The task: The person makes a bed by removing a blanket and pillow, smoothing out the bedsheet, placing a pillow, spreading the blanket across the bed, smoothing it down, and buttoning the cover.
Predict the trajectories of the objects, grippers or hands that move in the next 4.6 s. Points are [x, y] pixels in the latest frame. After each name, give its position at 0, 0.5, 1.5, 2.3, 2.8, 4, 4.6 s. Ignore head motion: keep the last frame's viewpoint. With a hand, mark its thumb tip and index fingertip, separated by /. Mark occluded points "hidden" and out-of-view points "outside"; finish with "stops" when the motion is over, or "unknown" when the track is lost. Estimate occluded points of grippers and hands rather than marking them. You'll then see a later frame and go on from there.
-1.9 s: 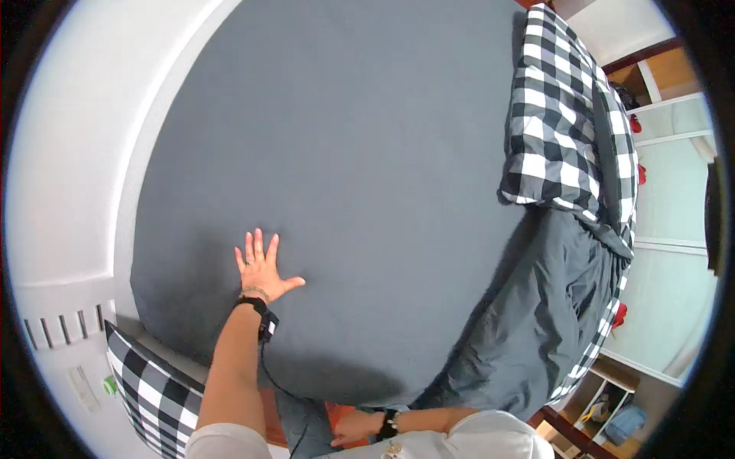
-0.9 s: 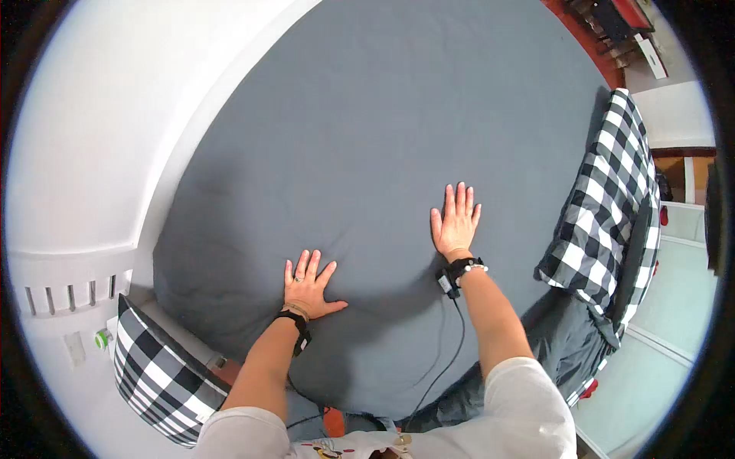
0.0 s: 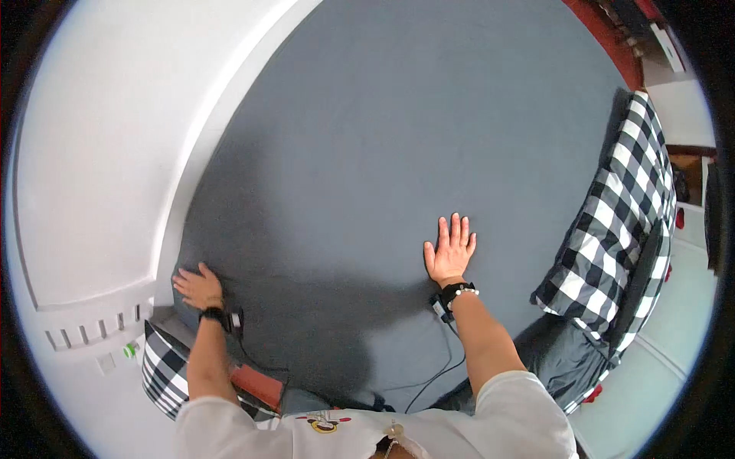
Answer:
left hand: [213, 250]/[190, 248] [443, 186]/[441, 153] [202, 269]/[178, 256] [202, 261]/[180, 250] [257, 284]/[236, 259] [429, 364]/[427, 348] [400, 440]/[410, 438]
right hand: [428, 241]/[444, 216] [432, 240]/[446, 218] [210, 230]/[210, 219] [279, 324]/[275, 309] [367, 360]/[374, 350] outside/[574, 457] [413, 456]/[415, 447]

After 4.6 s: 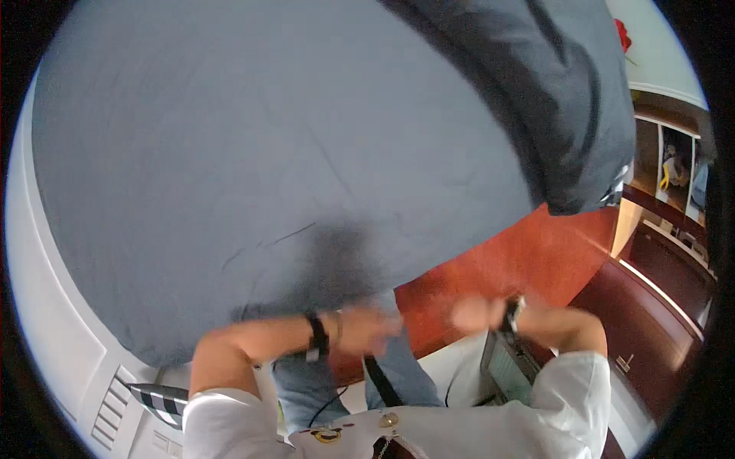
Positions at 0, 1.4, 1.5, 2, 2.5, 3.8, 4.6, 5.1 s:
black-and-white checkered blanket with gray underside: [551, 75] [551, 75] [551, 75] outside outside stops
left hand: [369, 321]/[382, 303] [86, 75]/[69, 74] [115, 99]/[95, 91] [123, 111]/[105, 98] [125, 114]/[104, 97] [143, 198]/[135, 161] unknown
right hand: [450, 323]/[437, 304] outside outside unknown

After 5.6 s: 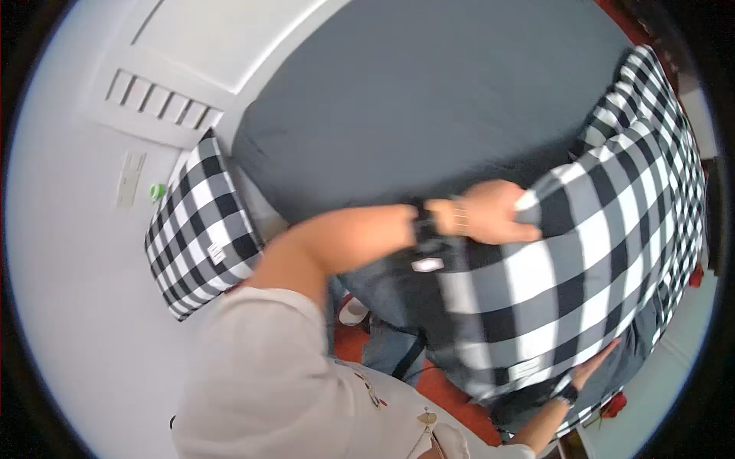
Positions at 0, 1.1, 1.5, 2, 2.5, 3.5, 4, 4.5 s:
black-and-white checkered blanket with gray underside: [672, 172] [672, 172] [673, 352] [641, 361] [635, 355] [633, 322] [559, 230] [410, 179]
black-and-white checkered pillow: [563, 266] [218, 236] [194, 264] stops
left hand: [532, 234]/[516, 224] [228, 247]/[211, 224] [454, 243]/[451, 200] [631, 321]/[634, 301] [573, 387]/[598, 351] [538, 428]/[545, 409] [319, 183]/[354, 179] [165, 106]/[178, 108]
right hand: [613, 331]/[611, 322] [536, 316]/[536, 312] [611, 409]/[603, 422] [475, 421]/[470, 413] [583, 388]/[588, 383] [569, 401]/[562, 395] unknown

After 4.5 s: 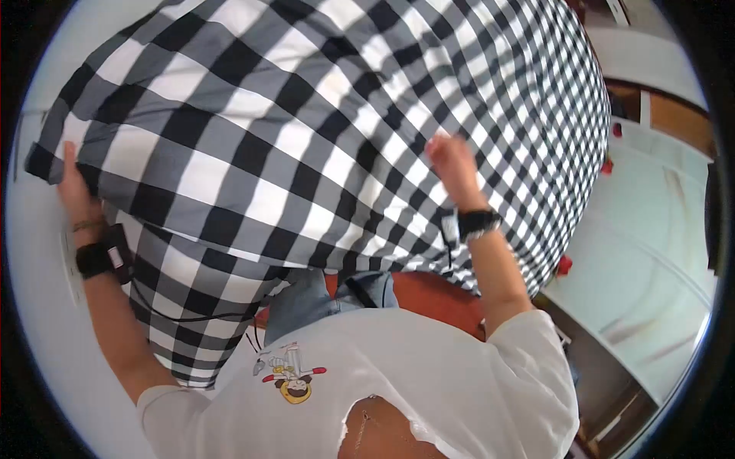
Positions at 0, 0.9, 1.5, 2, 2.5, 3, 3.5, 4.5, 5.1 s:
black-and-white checkered blanket with gray underside: [379, 132] [427, 188] [499, 113] [381, 79] [369, 41] [405, 100] [404, 170] [439, 185] [431, 193]
left hand: [72, 139]/[82, 134] [74, 136]/[61, 162] [312, 242]/[308, 194] [185, 272]/[158, 247] [197, 141]/[196, 106] [217, 153]/[212, 87] [221, 127]/[210, 95] [338, 261]/[327, 273] [331, 273]/[332, 272]
right hand: [444, 135]/[439, 144] [445, 289]/[435, 295] [365, 204]/[367, 168] [190, 175]/[196, 166] [225, 117]/[223, 104] [229, 29]/outside [410, 259]/[401, 261] [468, 298]/[461, 297] [496, 307]/[491, 308]

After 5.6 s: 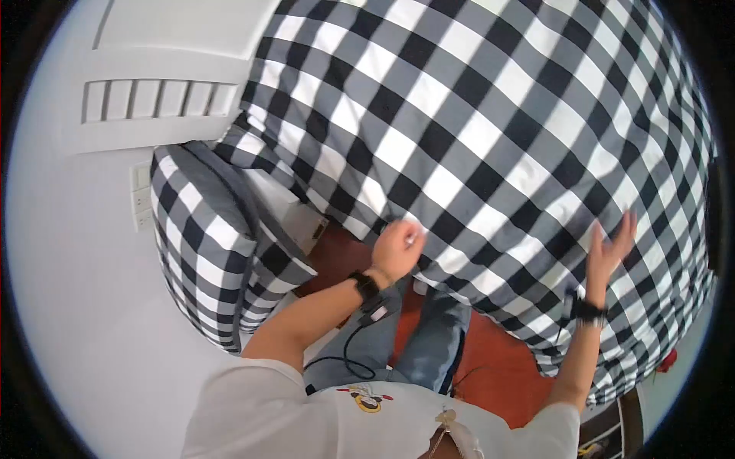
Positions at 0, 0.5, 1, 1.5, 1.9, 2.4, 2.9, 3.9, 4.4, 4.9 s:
black-and-white checkered blanket with gray underside: [494, 149] [447, 121] [506, 152] [584, 260] [584, 260] [632, 278] [640, 331] [662, 298] [680, 263] hidden
left hand: [422, 234]/[416, 230] [274, 108]/[246, 125] [275, 112]/[277, 121] [487, 168]/[469, 138] [575, 339]/[585, 316] [572, 326]/[580, 304] [590, 367]/[589, 352] [612, 367]/[600, 366] [675, 327]/[674, 316] [679, 316]/[678, 311]
right hand: [600, 222]/[626, 208] [445, 195]/[470, 167] [448, 195]/[469, 167] [517, 269]/[538, 249] [566, 413]/[566, 410] [598, 401]/[591, 394] [619, 430]/[622, 425] [659, 353]/[655, 353] [702, 287]/[692, 283] unknown

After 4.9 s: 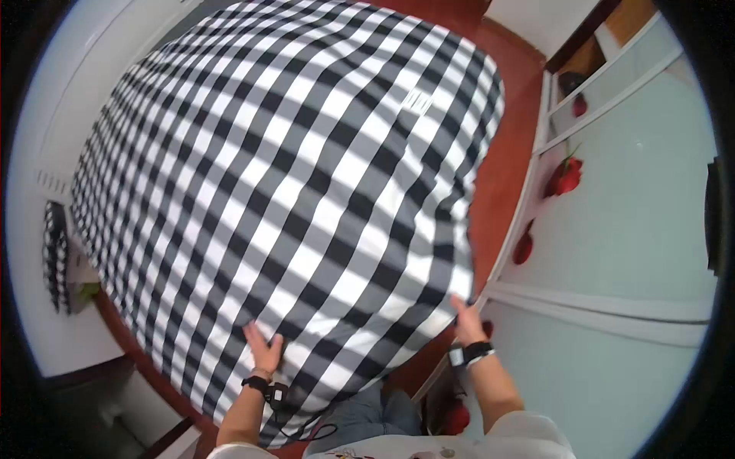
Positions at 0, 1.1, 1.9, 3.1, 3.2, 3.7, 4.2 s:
black-and-white checkered blanket with gray underside: [293, 195] [370, 65] [364, 51] [271, 96] [260, 83] [240, 59] [249, 72]
left hand: [278, 333]/[251, 318] [368, 184]/[354, 183] [450, 46]/[422, 49] [406, 17]/[396, 33] outside/[357, 1] outside outside
right hand: [457, 293]/[458, 288] [487, 46]/[488, 42] [481, 56]/[477, 59] [336, 2]/[332, 7] outside/[337, 5] [260, 2]/[267, 8] outside

